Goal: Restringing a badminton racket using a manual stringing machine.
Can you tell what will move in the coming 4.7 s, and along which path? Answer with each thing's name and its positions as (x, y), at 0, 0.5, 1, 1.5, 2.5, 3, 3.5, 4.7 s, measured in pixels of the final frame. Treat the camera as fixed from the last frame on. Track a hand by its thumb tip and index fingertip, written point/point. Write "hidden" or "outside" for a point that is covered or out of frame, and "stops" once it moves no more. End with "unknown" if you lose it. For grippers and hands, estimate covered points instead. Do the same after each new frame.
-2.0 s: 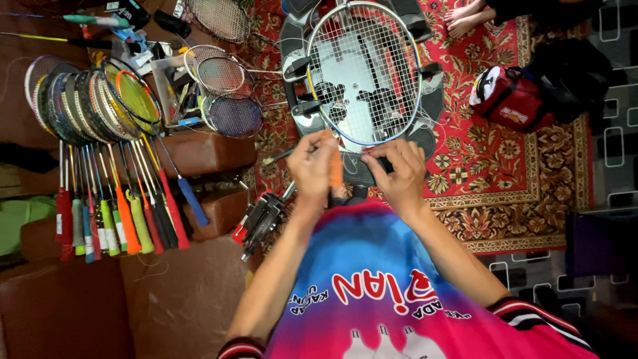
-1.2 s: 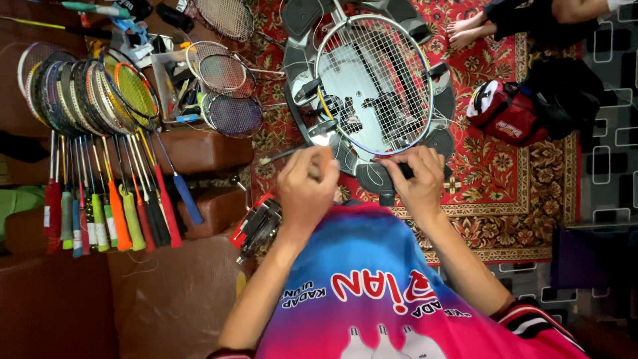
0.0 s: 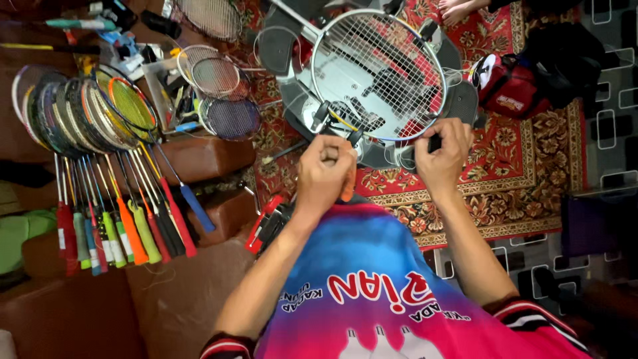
orange-handled awl: (349, 182) (358, 168) (363, 163) (326, 199) (349, 167) (310, 212) (335, 156) hidden
white racket string: (361, 150) (362, 142) (367, 135) (342, 152) (348, 134) (332, 153) (333, 130) (339, 144)
left hand: (357, 156)/(350, 148) (357, 140)/(348, 140) (366, 133)/(351, 138) (334, 175)/(329, 171) (344, 144)/(341, 137) (319, 184)/(318, 176) (325, 145)/(326, 139) (341, 171)/(337, 160)
right hand: (426, 136)/(430, 140) (419, 144)/(424, 144) (418, 145)/(423, 145) (425, 140)/(432, 141) (419, 141)/(427, 142) (427, 139)/(433, 140) (421, 140)/(429, 141) (448, 114)/(454, 114)

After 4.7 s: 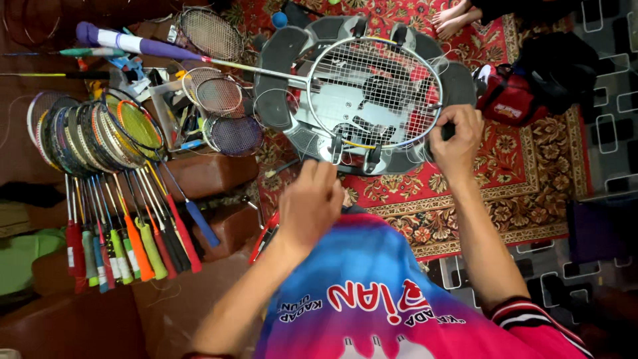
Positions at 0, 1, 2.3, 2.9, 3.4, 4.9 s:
orange-handled awl: hidden (327, 180) (306, 212) (317, 196) (327, 182) (309, 192)
white racket string: (334, 160) (343, 140) (327, 170) (337, 142) (339, 143) (322, 155)
left hand: (337, 185)/(333, 175) (342, 150)/(334, 157) (313, 191)/(313, 190) (336, 150)/(332, 145) (336, 151)/(331, 152) (312, 171)/(312, 167)
right hand: (438, 127)/(444, 127) (437, 127)/(441, 129) (448, 117)/(447, 116) stops

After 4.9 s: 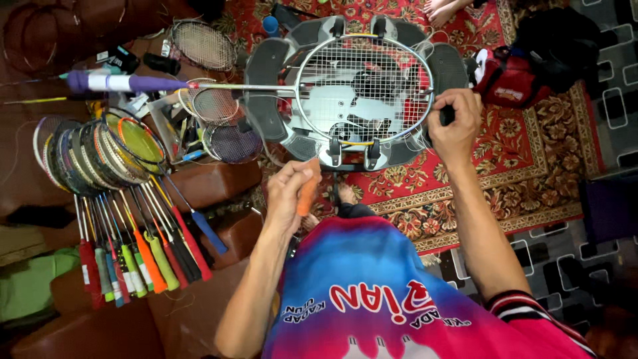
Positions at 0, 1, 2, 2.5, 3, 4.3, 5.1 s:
orange-handled awl: (307, 193) (326, 178) (313, 187) (325, 177) (327, 172) (354, 201) (314, 250)
white racket string: (317, 156) (319, 150) (306, 165) (317, 142) (318, 139) (351, 164) (335, 189)
left hand: (308, 172)/(308, 168) (324, 164)/(320, 158) (311, 181)/(308, 181) (316, 154)/(314, 150) (320, 151)/(320, 147) (352, 178)/(346, 173) (318, 229)/(321, 226)
right hand: (438, 109)/(440, 110) (434, 110)/(438, 111) (435, 107)/(438, 109) (435, 114)/(438, 114) (435, 115)/(438, 116) (367, 165)/(386, 151) (347, 180)/(346, 167)

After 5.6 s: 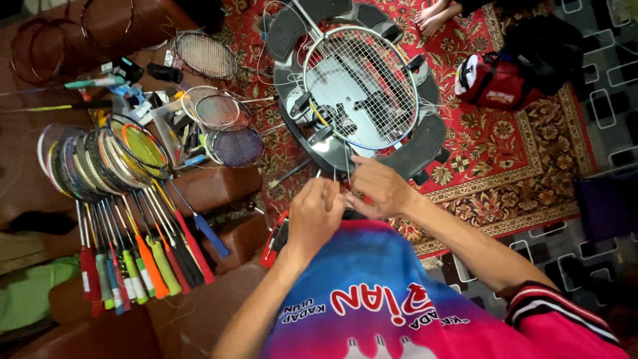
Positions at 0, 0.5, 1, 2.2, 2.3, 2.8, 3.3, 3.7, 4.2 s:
orange-handled awl: (333, 189) (332, 170) (353, 191) (358, 188) (359, 186) (358, 186) (360, 185) stops
left hand: (342, 198)/(335, 192) (339, 170)/(329, 161) (350, 166)/(342, 160) (351, 165)/(347, 161) (353, 163)/(346, 159) (353, 161)/(346, 157) (353, 161)/(345, 160) stops
right hand: (345, 197)/(357, 195) (341, 199)/(344, 195) (347, 210)/(337, 189) (349, 209)/(348, 203) stops

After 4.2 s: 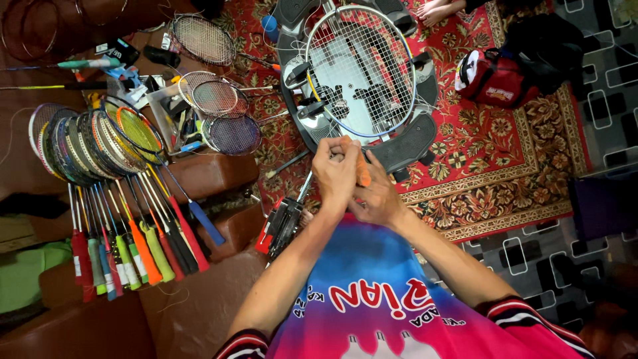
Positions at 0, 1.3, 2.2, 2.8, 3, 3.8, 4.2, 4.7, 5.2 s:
grey stringing machine turntable: (357, 85) (357, 85) (357, 85) (357, 85) (357, 85) (357, 85) (357, 85) (358, 82) (365, 97)
orange-handled awl: (362, 169) (368, 171) (295, 274) (289, 75) (292, 75) (277, 76) (372, 163) (383, 187) (372, 184)
white racket string: (353, 140) (359, 139) (350, 192) (400, 187) (402, 183) (405, 180) (369, 199) (372, 166) (353, 168)
left hand: (357, 144)/(348, 143) (361, 144)/(350, 142) (320, 251)/(328, 254) (299, 82)/(295, 88) (301, 82)/(298, 86) (294, 86)/(288, 83) (398, 172)/(363, 172) (396, 193)/(381, 199) (392, 183)/(376, 198)
right hand: (345, 193)/(345, 189) (346, 194)/(345, 186) (360, 200)/(360, 186) (416, 250)/(429, 256) (410, 244)/(431, 254) (403, 245)/(425, 252) (368, 263)/(366, 247) (414, 176)/(428, 164) (439, 154)/(431, 160)

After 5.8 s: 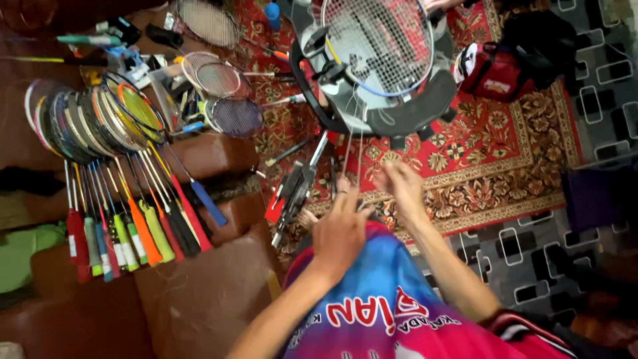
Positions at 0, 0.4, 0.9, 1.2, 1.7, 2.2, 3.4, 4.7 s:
orange-handled awl: (359, 206) (337, 207) (274, 242) (300, 267) (303, 267) (297, 267) (300, 270) hidden
white racket string: (355, 158) (345, 167) (359, 140) (356, 137) (354, 137) (350, 137) (341, 143) (332, 130)
left hand: (373, 211)/(363, 186) (353, 205)/(342, 179) (289, 232)/(282, 227) (271, 234)/(289, 239) (274, 231)/(291, 237) (272, 234)/(286, 242) (278, 233)/(285, 240) (284, 179)/(290, 172)
right hand: (388, 164)/(386, 163) (360, 126)/(355, 119) (375, 136)/(364, 131) (372, 133)/(361, 130) (370, 132)/(360, 128) (363, 131)/(353, 127) (355, 131)/(346, 130) (352, 129)/(342, 126)

